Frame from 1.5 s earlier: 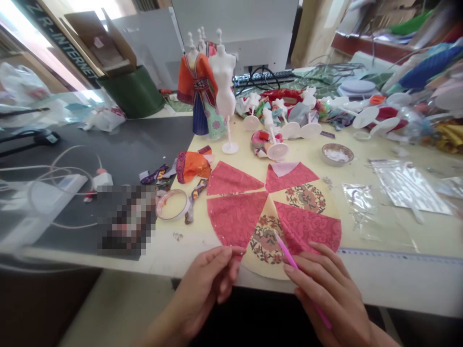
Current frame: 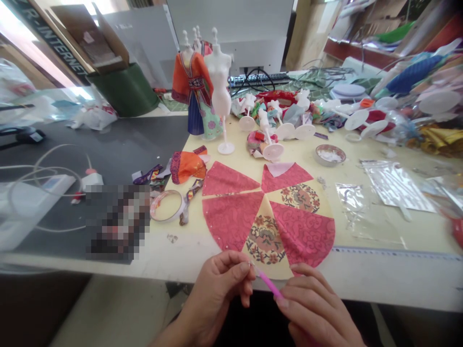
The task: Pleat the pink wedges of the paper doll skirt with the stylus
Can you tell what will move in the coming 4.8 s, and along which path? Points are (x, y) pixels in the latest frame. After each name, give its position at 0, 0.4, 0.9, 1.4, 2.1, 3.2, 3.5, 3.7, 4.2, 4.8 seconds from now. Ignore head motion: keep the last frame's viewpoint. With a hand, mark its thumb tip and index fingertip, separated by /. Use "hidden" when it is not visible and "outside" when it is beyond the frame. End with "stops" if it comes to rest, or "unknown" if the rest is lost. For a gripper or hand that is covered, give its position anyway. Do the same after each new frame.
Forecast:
pink stylus pen: (281, 297) (277, 294) (290, 298) (270, 290) (266, 287) (269, 284) (268, 284) (270, 283) (271, 281) (327, 233)
left hand: (253, 262)/(251, 269) (254, 263)/(252, 268) (228, 252)/(235, 259) (224, 276)/(232, 266) (227, 278)/(239, 259) (228, 279)/(237, 259) (228, 280)/(238, 260) (228, 279)/(237, 260) (228, 278)/(237, 259) (207, 256)/(221, 242)
right hand: (293, 317)/(277, 307) (293, 316)/(276, 307) (297, 304)/(282, 298) (274, 291)/(258, 287) (270, 288)/(255, 284) (270, 287)/(258, 281) (270, 286)/(257, 280) (272, 285)/(258, 279) (274, 283)/(260, 277) (323, 246)/(311, 229)

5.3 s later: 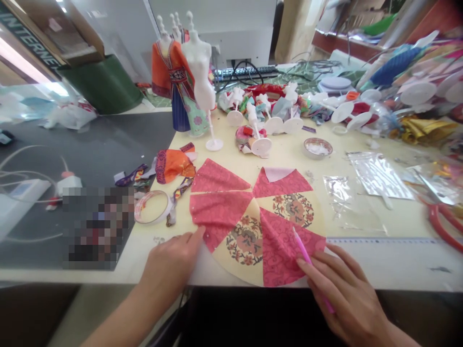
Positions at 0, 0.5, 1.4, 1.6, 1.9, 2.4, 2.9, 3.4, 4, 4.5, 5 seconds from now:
pink stylus pen: (312, 268) (291, 235) (292, 284) (281, 288) (264, 271) (259, 263) (274, 267) (272, 265) (275, 259) (273, 267) (268, 269)
left hand: (186, 242)/(199, 230) (205, 214)/(216, 207) (218, 230)/(237, 223) (215, 231)/(238, 221) (220, 238)/(244, 227) (224, 248)/(243, 233) (258, 264)/(264, 275) (258, 264)/(261, 279) (257, 264)/(258, 283) (262, 268)/(259, 280) (263, 270)/(255, 286)
right hand: (322, 280)/(300, 262) (302, 242)/(279, 230) (293, 290)/(275, 282) (284, 293)/(266, 290) (268, 278)/(253, 277) (261, 275)/(252, 276) (274, 272)/(271, 284) (271, 272)/(269, 285) (271, 273)/(274, 277) (271, 273)/(269, 286) (268, 275)/(268, 292)

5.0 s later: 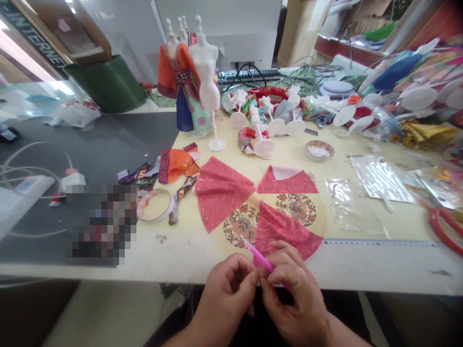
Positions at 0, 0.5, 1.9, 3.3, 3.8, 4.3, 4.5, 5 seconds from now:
pink stylus pen: (270, 267) (273, 271) (277, 254) (272, 270) (284, 262) (295, 277) (312, 274) (297, 279)
left hand: (265, 268)/(257, 284) (266, 276)/(258, 290) (253, 264)/(257, 275) (259, 267)/(256, 278) (254, 267)/(253, 277) (253, 264)/(250, 276) (242, 257)/(242, 264) (226, 243)/(243, 230)
right hand: (270, 273)/(270, 289) (271, 280)/(275, 291) (273, 268)/(282, 268) (275, 280)/(268, 290) (280, 278)/(277, 268) (305, 289)/(290, 273) (318, 285)/(307, 270) (300, 290)/(286, 282)

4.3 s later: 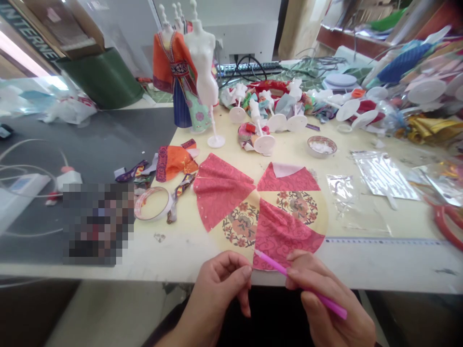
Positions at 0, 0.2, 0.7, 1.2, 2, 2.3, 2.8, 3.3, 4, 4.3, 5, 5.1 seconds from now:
pink stylus pen: (297, 280) (314, 276) (299, 281) (267, 260) (278, 266) (280, 266) (286, 253) (285, 259) (282, 264) (283, 268) (288, 261) (291, 266)
left hand: (253, 264)/(250, 276) (241, 257)/(242, 264) (226, 242)/(242, 229) (222, 249)/(247, 231) (265, 269)/(264, 284) (262, 268)/(261, 284) (259, 264)/(263, 278) (262, 268)/(263, 277) (264, 270)/(261, 283) (264, 272)/(263, 282) (258, 264)/(257, 277) (257, 263)/(255, 276)
right hand: (307, 292)/(291, 275) (321, 287)/(310, 271) (302, 292)/(287, 285) (259, 271)/(255, 269) (274, 273)/(268, 284) (272, 273)/(273, 281) (277, 266)/(284, 266) (276, 271)/(282, 271) (274, 275)/(277, 279) (275, 273)/(276, 281) (285, 273)/(281, 267) (291, 278)/(283, 266)

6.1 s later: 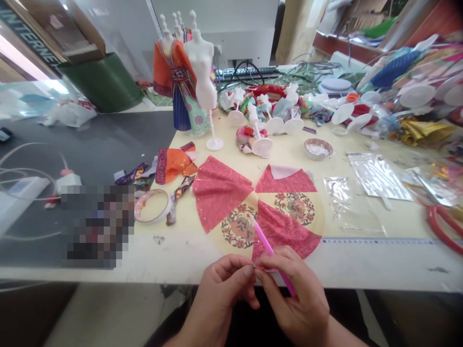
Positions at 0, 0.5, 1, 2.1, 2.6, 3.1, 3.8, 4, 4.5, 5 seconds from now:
pink stylus pen: (275, 258) (268, 259) (265, 259) (266, 263) (285, 250) (282, 254) (275, 265) (276, 266) (276, 265) (282, 257)
left hand: (256, 265)/(256, 271) (258, 264)/(260, 272) (258, 267)/(257, 278) (259, 272)/(255, 284) (257, 271)/(254, 283) (258, 264)/(260, 272) (252, 265)/(255, 268) (252, 266)/(255, 269) (251, 266)/(254, 270) (251, 264)/(251, 269)
right hand: (266, 269)/(260, 265) (268, 272)/(257, 268) (271, 274)/(255, 275) (269, 277)/(261, 281) (277, 265)/(276, 268) (275, 268)/(279, 268) (279, 269)/(267, 277) (279, 271)/(268, 279) (278, 271)/(268, 278) (282, 265)/(271, 266)

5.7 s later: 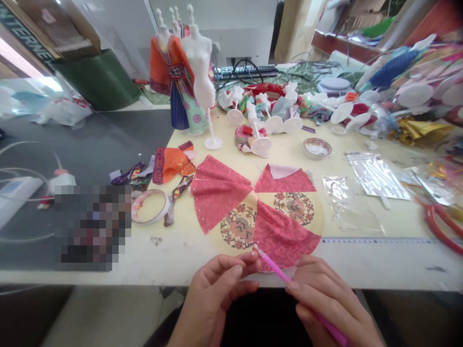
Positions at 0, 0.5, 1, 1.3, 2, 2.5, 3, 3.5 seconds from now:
pink stylus pen: (297, 291) (298, 294) (299, 293) (296, 298) (260, 278) (248, 270) stops
left hand: (244, 262)/(247, 265) (244, 262)/(245, 266) (245, 264)/(245, 270) (245, 263)/(245, 268) (208, 276)/(218, 270) (209, 268)/(220, 262) stops
right hand: (302, 303)/(288, 293) (302, 297)/(289, 293) (302, 294)/(290, 290) (299, 299)/(287, 298) (262, 279)/(250, 274) (252, 273)/(239, 270) stops

